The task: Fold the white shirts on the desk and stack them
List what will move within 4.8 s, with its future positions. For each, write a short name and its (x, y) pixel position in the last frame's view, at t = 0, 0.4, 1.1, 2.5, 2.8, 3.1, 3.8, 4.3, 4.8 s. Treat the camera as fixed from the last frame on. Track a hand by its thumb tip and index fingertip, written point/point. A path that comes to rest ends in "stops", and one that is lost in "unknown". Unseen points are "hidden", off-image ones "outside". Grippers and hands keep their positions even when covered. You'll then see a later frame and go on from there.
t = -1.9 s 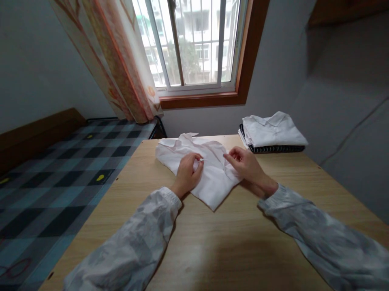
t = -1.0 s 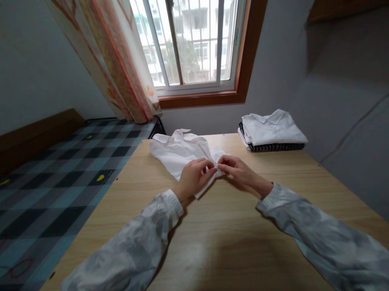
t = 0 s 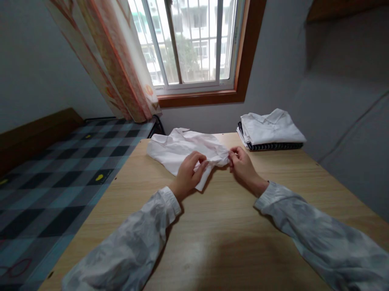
white collared shirt: (187, 149) (191, 150) (204, 162) (199, 160) (199, 160) (199, 160) (208, 170) (193, 176) (173, 195)
left hand: (208, 163)/(207, 165) (195, 147)/(194, 150) (197, 157)/(196, 159) (214, 170)/(211, 174) (215, 170)/(213, 172) (215, 172)/(215, 174) (202, 177)/(196, 182) (167, 160)/(162, 163) (171, 171)/(157, 157)

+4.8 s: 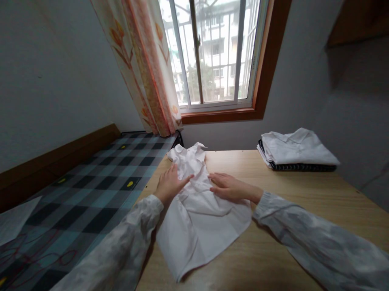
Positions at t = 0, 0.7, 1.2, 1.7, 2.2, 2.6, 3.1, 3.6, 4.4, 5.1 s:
white collared shirt: (198, 206) (164, 203) (168, 193) (158, 201) (148, 199) stops
white collared shirt: (297, 147) (297, 146) (296, 135) (252, 178) (246, 185) (243, 182) (241, 184) (241, 167) (255, 196) (261, 194)
left hand: (195, 183)/(182, 168) (166, 186)/(169, 178) (192, 189)/(192, 176) (184, 191)/(184, 180) (225, 173)/(217, 163) (219, 163)/(211, 167) (219, 205)/(219, 174) (211, 161)/(201, 160) (202, 176)/(199, 169) (211, 174)/(210, 174)
right hand: (210, 188)/(207, 177) (284, 162)/(288, 148) (312, 143)/(308, 142) (249, 196)/(245, 186) (252, 170)/(257, 157) (252, 184)/(254, 162) (269, 206)/(253, 184) (265, 150)/(259, 158) (265, 182)/(269, 180) (219, 173)/(219, 173)

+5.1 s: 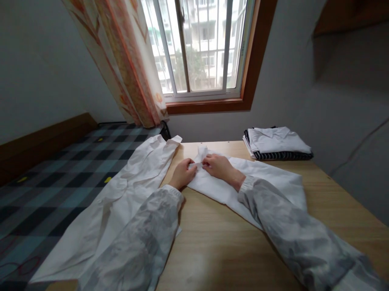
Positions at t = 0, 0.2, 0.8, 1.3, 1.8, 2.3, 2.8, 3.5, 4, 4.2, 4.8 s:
left hand: (195, 167)/(194, 168) (194, 166)/(194, 168) (196, 168)/(196, 168) (195, 165)/(196, 166) (199, 167)/(201, 166) (201, 169)/(203, 167) (202, 165)/(204, 163) (201, 164)/(201, 163) (197, 161)/(195, 161) stops
right hand: (203, 166)/(204, 166) (202, 167)/(204, 164) (201, 168)/(203, 167) (203, 165)/(204, 168) (204, 164)/(206, 168) (203, 166)/(205, 169) (202, 162)/(205, 164) (202, 162)/(205, 166) (206, 155)/(205, 160) (209, 169)/(208, 167) (217, 167)/(218, 169)

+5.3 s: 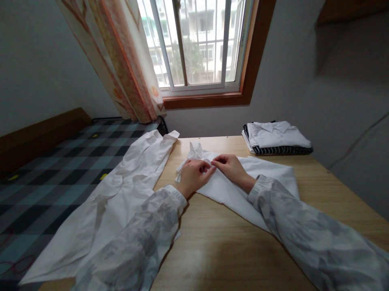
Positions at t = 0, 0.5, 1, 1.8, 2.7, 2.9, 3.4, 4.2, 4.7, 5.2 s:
white collared shirt: (236, 186) (235, 186) (235, 186) (232, 181) (227, 180) (222, 179) (222, 179) (216, 172) (216, 172) (208, 167)
left hand: (214, 168)/(210, 171) (211, 168)/(210, 171) (210, 168)/(209, 172) (204, 165)/(203, 168) (227, 174)/(220, 176) (223, 172)/(218, 175) (221, 174)/(219, 178) (209, 170)/(207, 173) (209, 170)/(208, 171) (226, 175)/(224, 177)
right hand: (211, 162)/(211, 164) (212, 163)/(212, 165) (213, 163)/(213, 166) (229, 160)/(231, 163) (226, 166)/(226, 170) (221, 167)/(219, 170) (220, 169)/(220, 172) (239, 178)/(239, 179) (237, 170)/(237, 171) (224, 169)/(226, 174)

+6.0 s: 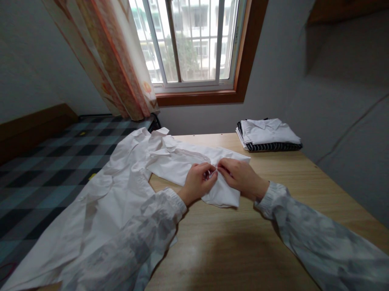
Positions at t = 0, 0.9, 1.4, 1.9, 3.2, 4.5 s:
white collared shirt: (202, 163) (202, 163) (202, 164) (202, 160) (216, 163) (208, 163)
left hand: (216, 174)/(216, 177) (215, 172)/(221, 175) (200, 162)/(201, 161) (198, 162)/(198, 161) (207, 180)/(205, 181) (221, 172)/(221, 176)
right hand: (220, 170)/(221, 174) (225, 159)/(226, 163) (233, 175)/(235, 175) (222, 159)/(221, 157) (238, 163)/(238, 166) (223, 167)/(224, 170)

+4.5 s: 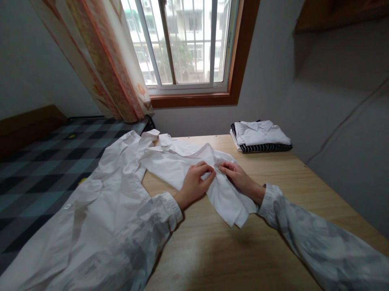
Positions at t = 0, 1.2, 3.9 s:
white collared shirt: (202, 165) (202, 164) (131, 192)
left hand: (215, 173)/(215, 177) (216, 174)/(217, 176) (125, 171)/(113, 168)

